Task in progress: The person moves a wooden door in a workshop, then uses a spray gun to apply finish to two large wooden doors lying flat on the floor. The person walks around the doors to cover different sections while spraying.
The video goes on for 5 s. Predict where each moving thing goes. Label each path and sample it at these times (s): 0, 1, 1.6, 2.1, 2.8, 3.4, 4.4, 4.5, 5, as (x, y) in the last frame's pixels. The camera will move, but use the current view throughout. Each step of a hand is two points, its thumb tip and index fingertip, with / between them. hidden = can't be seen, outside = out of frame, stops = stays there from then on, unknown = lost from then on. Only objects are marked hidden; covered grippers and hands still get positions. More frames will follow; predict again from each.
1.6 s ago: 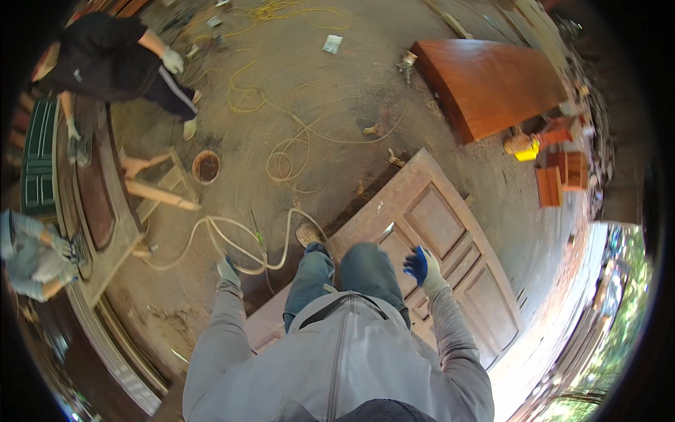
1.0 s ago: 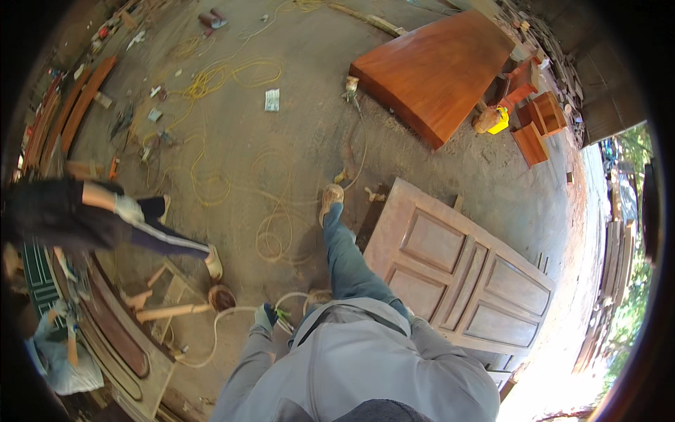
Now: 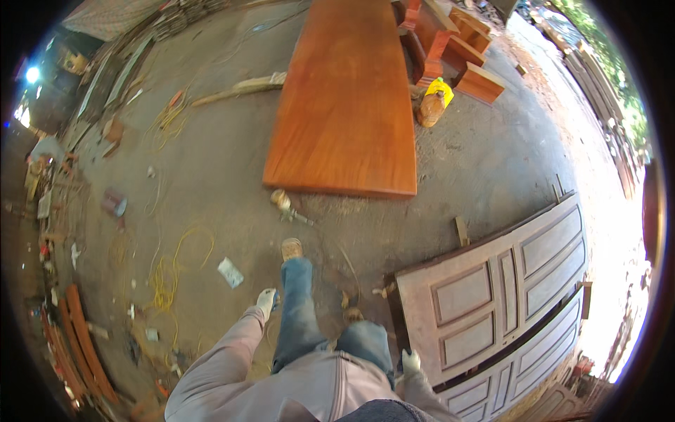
spray gun with paint cup: (285, 206) (287, 211) (335, 312) (345, 399) (395, 349) (424, 235) (406, 243) (402, 244) (400, 254)
left hand: (276, 287)/(278, 290) (293, 222)/(292, 223) (320, 339)/(326, 340) (326, 399)/(328, 398) (317, 209)/(322, 188) (378, 136)/(380, 124) (418, 154)/(418, 142) (419, 176)/(422, 164) (384, 151)/(385, 140)
right hand: (403, 350)/(409, 349) (305, 307)/(308, 307) (316, 351)/(339, 356) (311, 376)/(321, 378) (367, 344)/(380, 341) (403, 230)/(414, 233) (388, 239)/(396, 240) (384, 241)/(393, 240) (382, 247)/(391, 246)

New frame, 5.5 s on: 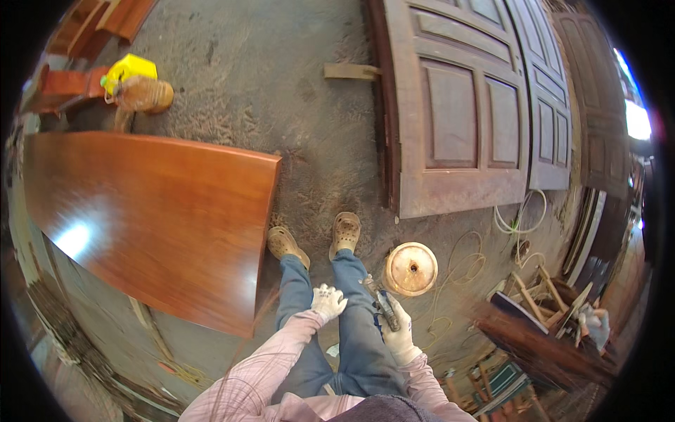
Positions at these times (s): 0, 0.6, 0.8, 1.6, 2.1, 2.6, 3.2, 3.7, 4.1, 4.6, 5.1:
spray gun with paint cup: (395, 285) (482, 365) (495, 362) (567, 323) (602, 269) (619, 222) (620, 208) (630, 132) hidden hidden hidden
left hand: (345, 300)/(338, 298) (232, 304)/(219, 276) (251, 308)/(233, 282) (444, 218)/(440, 223) (531, 177)/(526, 176) (566, 193)/(559, 189) (553, 192)/(547, 193) (521, 68)/(518, 70) (510, 31)/(519, 37) outside unknown
right hand: (382, 317)/(386, 295) (457, 380)/(467, 366) (473, 375)/(483, 364) (560, 325)/(561, 322) (595, 271)/(594, 268) (615, 228)/(613, 225) (616, 211)/(615, 209) (627, 134)/(626, 133) (616, 81)/(615, 79) unknown

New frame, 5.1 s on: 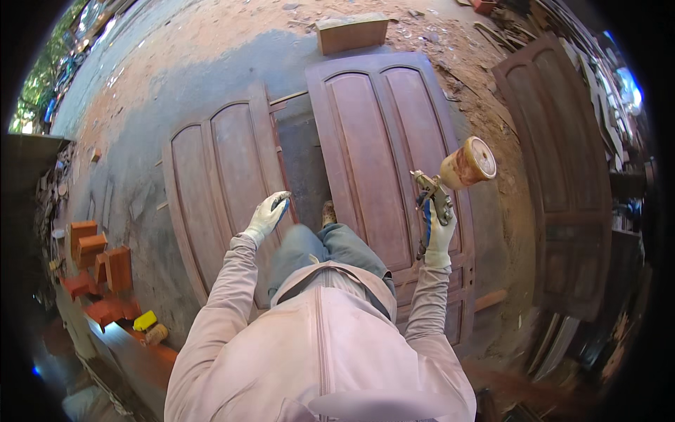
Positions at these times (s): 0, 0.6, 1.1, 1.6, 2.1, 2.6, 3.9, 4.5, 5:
spray gun with paint cup: (448, 181) (494, 69) outside (385, 55) (331, 39) (408, 38) (401, 52) (436, 59) (467, 126)
left hand: (281, 203)/(281, 196) (242, 179)/(242, 182) (345, 98)/(347, 100) (359, 146)/(360, 136) (327, 152)/(327, 151) (325, 142)/(323, 143) (322, 144)/(320, 146) stops
right hand: (429, 202)/(433, 192) (467, 86)/(472, 78) outside (377, 61)/(379, 58) (330, 48)/(330, 44) (402, 45)/(405, 42) (395, 60)/(397, 56) (429, 55)/(432, 59) (461, 122)/(462, 126)

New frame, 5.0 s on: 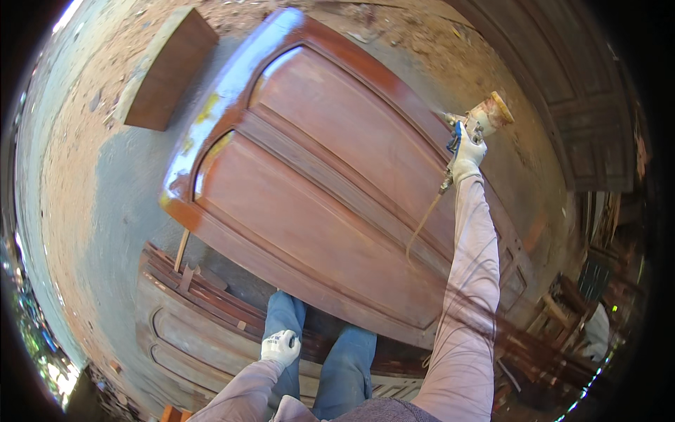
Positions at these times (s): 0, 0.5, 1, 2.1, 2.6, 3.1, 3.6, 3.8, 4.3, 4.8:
spray gun with paint cup: (475, 124) (529, 237) (505, 264) (379, 62) (499, 196) (530, 266) (487, 187) (428, 110) (411, 135) (510, 263)
left hand: (296, 339)/(294, 338) (313, 343)/(308, 336) (465, 301)/(466, 297) (292, 354)/(286, 344) (299, 351)/(293, 345) (303, 352)/(298, 347) (294, 345)/(289, 341) (287, 342)/(283, 338) (287, 342)/(283, 339) (293, 349)/(287, 344)
right hand: (460, 123)/(463, 126) (514, 231)/(519, 234) (495, 276)/(500, 268) (365, 69)/(370, 68) (485, 199)/(488, 197) (516, 268)/(523, 266) (471, 200)/(478, 191) (410, 126)/(418, 116) (392, 142)/(398, 137) (497, 267)/(503, 265)

